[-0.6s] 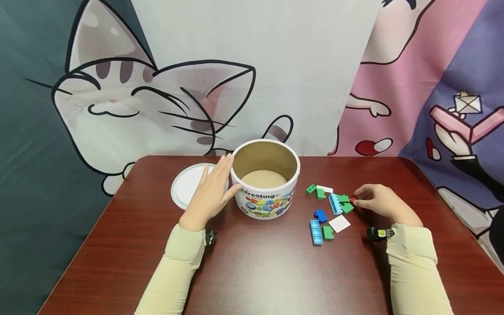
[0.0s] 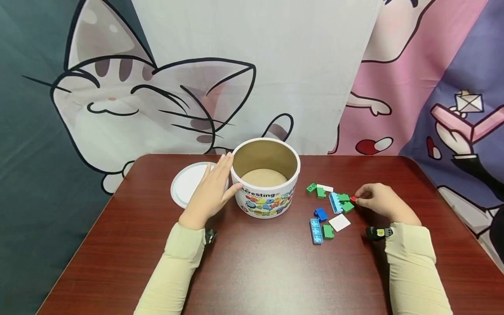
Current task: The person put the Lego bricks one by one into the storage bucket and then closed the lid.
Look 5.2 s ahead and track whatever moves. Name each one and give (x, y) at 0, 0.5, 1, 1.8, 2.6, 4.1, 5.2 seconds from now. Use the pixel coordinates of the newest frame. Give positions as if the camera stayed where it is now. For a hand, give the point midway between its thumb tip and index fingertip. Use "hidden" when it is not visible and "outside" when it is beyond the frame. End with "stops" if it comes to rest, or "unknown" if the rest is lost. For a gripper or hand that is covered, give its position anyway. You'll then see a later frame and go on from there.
small red brick: (354, 199) (353, 188) (339, 177) (314, 160) (265, 151) (270, 178) (270, 178)
right hand: (357, 202) (357, 192) (342, 179) (317, 163) (269, 151) (318, 164) (351, 206)

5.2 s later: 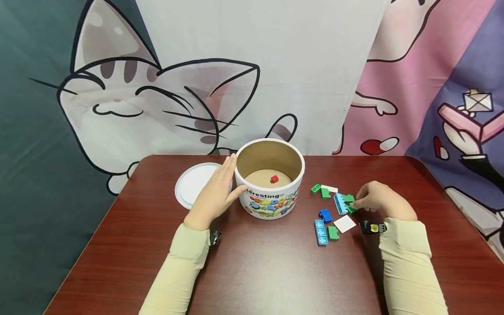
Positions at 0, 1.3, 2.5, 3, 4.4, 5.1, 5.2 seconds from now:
green brick: (352, 207) (353, 201) (325, 168) (312, 161) (258, 174) (262, 183) (262, 183)
right hand: (357, 207) (359, 205) (328, 170) (315, 164) (267, 160) (296, 152) (303, 155)

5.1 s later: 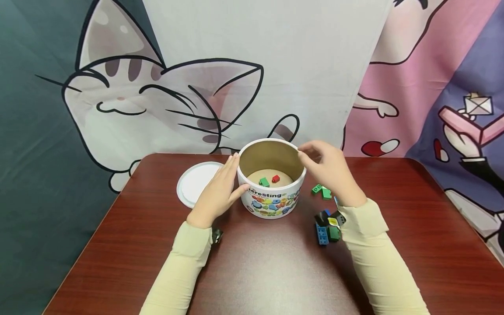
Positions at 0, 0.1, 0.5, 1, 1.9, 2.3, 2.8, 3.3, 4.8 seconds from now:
green brick: (350, 199) (350, 199) (350, 199) (350, 199) (348, 200) (347, 200) (348, 190) (343, 179) (293, 153)
right hand: (298, 152) (306, 156) (332, 171) (347, 186) (348, 199) (349, 199) (349, 192) (344, 179) (294, 152)

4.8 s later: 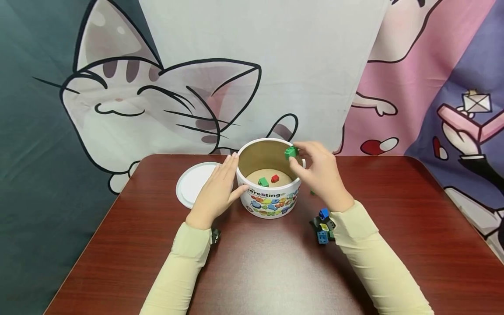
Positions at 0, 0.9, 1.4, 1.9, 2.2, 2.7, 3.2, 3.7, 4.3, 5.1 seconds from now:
green brick: (291, 152) (259, 172) stops
long light blue brick: (340, 204) (340, 204) (340, 204) (340, 204) (340, 204) (340, 204) (338, 204) (338, 203) (338, 200) (332, 177)
right hand: (292, 151) (270, 153) (289, 151) (314, 167) (327, 180) (339, 197) (340, 205) (338, 206) (337, 202) (332, 179)

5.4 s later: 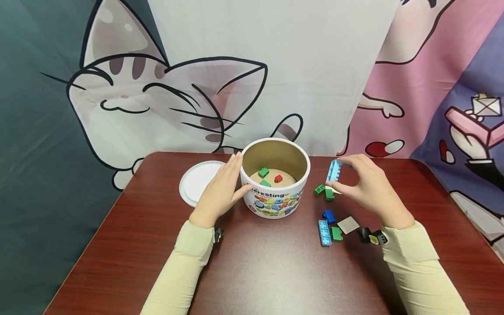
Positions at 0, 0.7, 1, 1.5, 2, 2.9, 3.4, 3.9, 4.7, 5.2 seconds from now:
long light blue brick: (334, 171) (308, 158) (294, 155) (279, 156) (270, 174) stops
flat white square piece: (348, 225) (348, 225) (348, 225) (348, 225) (348, 225) (348, 225) (348, 225) (346, 225) (345, 222) (346, 214)
right hand: (334, 174) (309, 159) (293, 158) (276, 159) (278, 154) (315, 168) (332, 198) (349, 226) (349, 228) (349, 219)

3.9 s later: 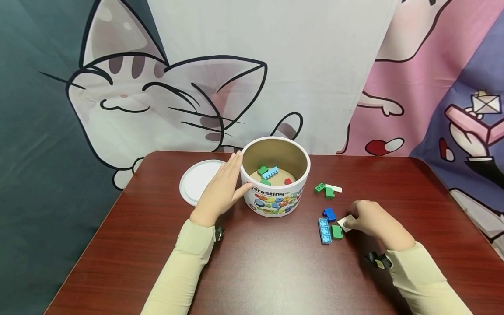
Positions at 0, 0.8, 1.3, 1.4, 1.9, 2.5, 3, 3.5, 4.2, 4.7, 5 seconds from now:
flat white square piece: (346, 223) (345, 221) (346, 212) (346, 208) (337, 189) (322, 168) (301, 158) (288, 154) (279, 181) stops
right hand: (349, 224) (349, 227) (350, 217) (348, 213) (338, 194) (324, 169) (302, 158) (290, 153) (304, 158) (317, 195) (325, 216)

